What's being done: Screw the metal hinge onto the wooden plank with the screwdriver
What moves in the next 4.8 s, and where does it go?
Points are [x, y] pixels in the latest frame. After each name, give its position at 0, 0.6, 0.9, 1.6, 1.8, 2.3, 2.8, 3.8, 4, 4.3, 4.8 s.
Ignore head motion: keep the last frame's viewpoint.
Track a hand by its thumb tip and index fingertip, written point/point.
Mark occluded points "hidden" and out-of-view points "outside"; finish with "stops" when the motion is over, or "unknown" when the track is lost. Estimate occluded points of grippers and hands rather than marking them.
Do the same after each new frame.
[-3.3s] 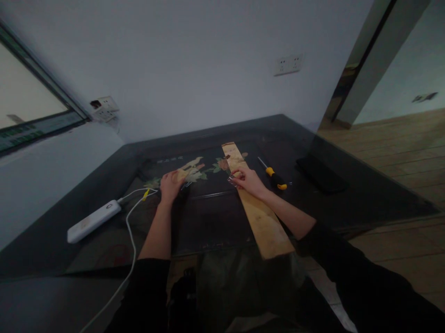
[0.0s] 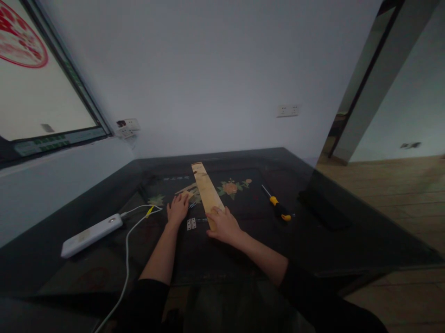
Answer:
yellow and black screwdriver: [276, 203] [275, 201] [273, 200] [232, 186] [205, 179] [180, 191] [184, 188] [195, 190] stops
left hand: [187, 200]/[188, 195] [186, 199]/[187, 193] [193, 194]/[196, 189] [234, 190]/[234, 193] [204, 182]/[206, 185] [177, 195]/[175, 192] [179, 192]/[176, 188] [200, 176]/[202, 171] [223, 191]/[222, 186] [225, 205]/[224, 197] [223, 210]/[226, 198]
right hand: [206, 235]/[207, 215] [273, 207]/[273, 193] [273, 206]/[268, 193] [233, 200]/[233, 183] [236, 199]/[234, 189] [235, 206]/[230, 204] stops

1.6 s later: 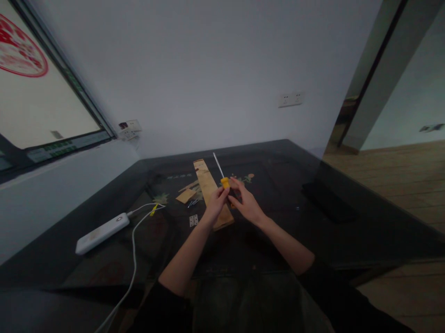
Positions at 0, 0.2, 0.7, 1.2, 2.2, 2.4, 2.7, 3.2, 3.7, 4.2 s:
yellow and black screwdriver: [225, 183] [199, 177] [179, 189] [183, 186] [187, 189] stops
left hand: [230, 186]/[232, 189] [202, 179]/[204, 182] [178, 193]/[176, 190] [181, 190]/[178, 186] [199, 174]/[200, 169] [222, 187]/[221, 183] [225, 201]/[224, 193] [223, 206]/[225, 194] [223, 208]/[226, 195] [222, 204]/[224, 197]
right hand: [230, 197]/[230, 179] [234, 196]/[232, 185] [234, 202]/[229, 200] [234, 202]/[230, 201] [236, 200]/[231, 199] [237, 200]/[232, 199] [236, 201]/[231, 201] stops

